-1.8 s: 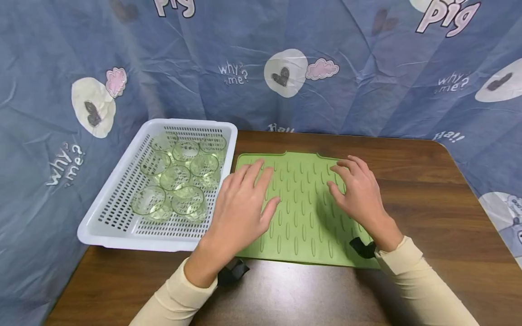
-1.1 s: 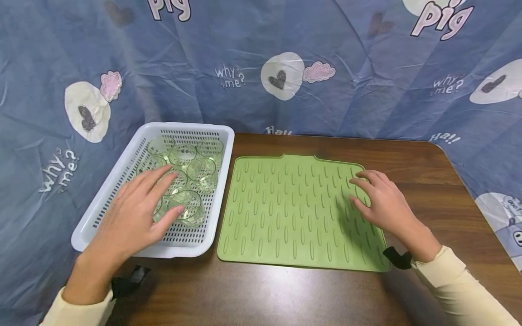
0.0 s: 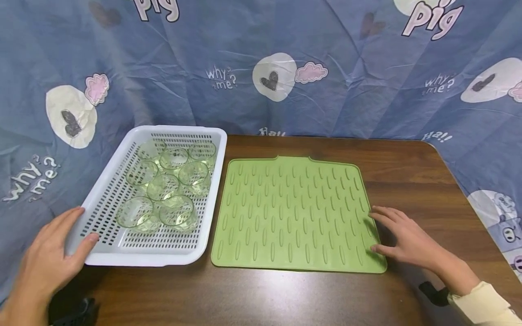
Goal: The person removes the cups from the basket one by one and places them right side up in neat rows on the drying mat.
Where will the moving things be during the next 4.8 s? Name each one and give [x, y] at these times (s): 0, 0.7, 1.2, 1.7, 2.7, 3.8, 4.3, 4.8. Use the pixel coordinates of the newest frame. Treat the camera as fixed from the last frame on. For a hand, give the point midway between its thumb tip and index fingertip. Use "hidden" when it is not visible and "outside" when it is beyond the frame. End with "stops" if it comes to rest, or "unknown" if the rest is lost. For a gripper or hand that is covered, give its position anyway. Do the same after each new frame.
left hand: [85, 218] [82, 216] [82, 216] [82, 215] [81, 216] [82, 216] [83, 217] [81, 198]
right hand: [360, 230] [361, 246] [361, 243] [360, 240] [364, 242] [360, 243] stops

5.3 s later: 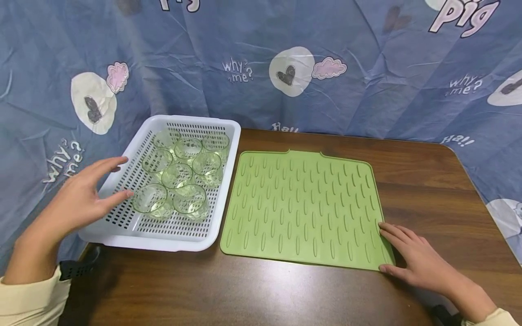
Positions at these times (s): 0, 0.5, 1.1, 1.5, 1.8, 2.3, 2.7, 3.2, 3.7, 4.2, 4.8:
clear green glass cup: [153, 201] [153, 201] [153, 201] [153, 201] [153, 202] [149, 199] [137, 187] [146, 173] [189, 139] [215, 124] [262, 121]
left hand: [123, 176] [139, 190] [147, 197] [150, 197] [153, 198] [147, 196] [135, 183] [145, 169] [188, 133] [214, 116] [260, 112]

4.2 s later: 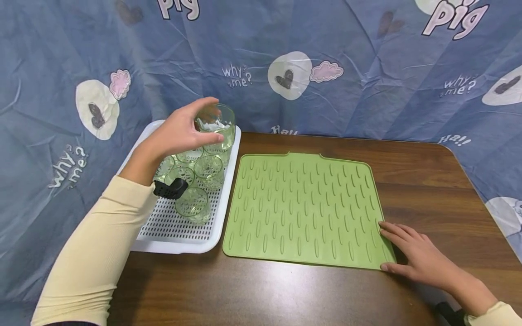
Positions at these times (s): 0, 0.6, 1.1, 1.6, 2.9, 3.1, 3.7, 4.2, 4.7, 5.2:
clear green glass cup: [216, 127] [262, 123] [290, 133] [298, 141] [341, 160] [350, 163] [359, 168] stops
left hand: [215, 119] [260, 115] [286, 127] [292, 134] [335, 154] [343, 157] [354, 162] unknown

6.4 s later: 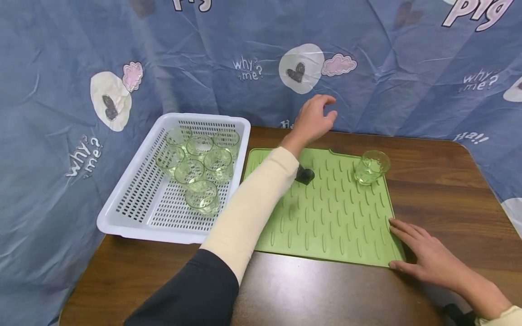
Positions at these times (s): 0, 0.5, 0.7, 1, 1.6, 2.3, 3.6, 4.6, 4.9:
left hand: [327, 107] [275, 85] [250, 95] [193, 106] [162, 119] [178, 152] [199, 194] [202, 199] [203, 201]

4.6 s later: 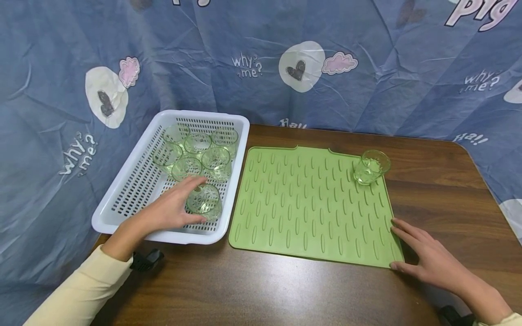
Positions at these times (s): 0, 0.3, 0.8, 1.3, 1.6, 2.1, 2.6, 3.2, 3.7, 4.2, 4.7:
clear green glass cup: [204, 201] [204, 201] [203, 202] [202, 198] [191, 184] [178, 155] [211, 133] [265, 106] [286, 107] [307, 116] [320, 140]
left hand: [200, 198] [201, 200] [200, 198] [198, 194] [189, 181] [177, 151] [210, 128] [261, 102] [285, 101] [304, 109] [315, 134]

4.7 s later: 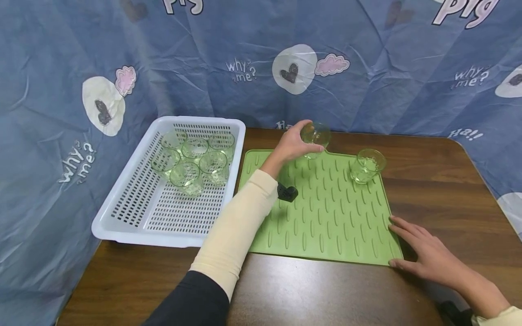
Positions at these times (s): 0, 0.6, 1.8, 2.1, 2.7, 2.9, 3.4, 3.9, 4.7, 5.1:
clear green glass cup: [315, 140] [328, 156] [334, 162] stops
left hand: [310, 134] [321, 150] [329, 156] stops

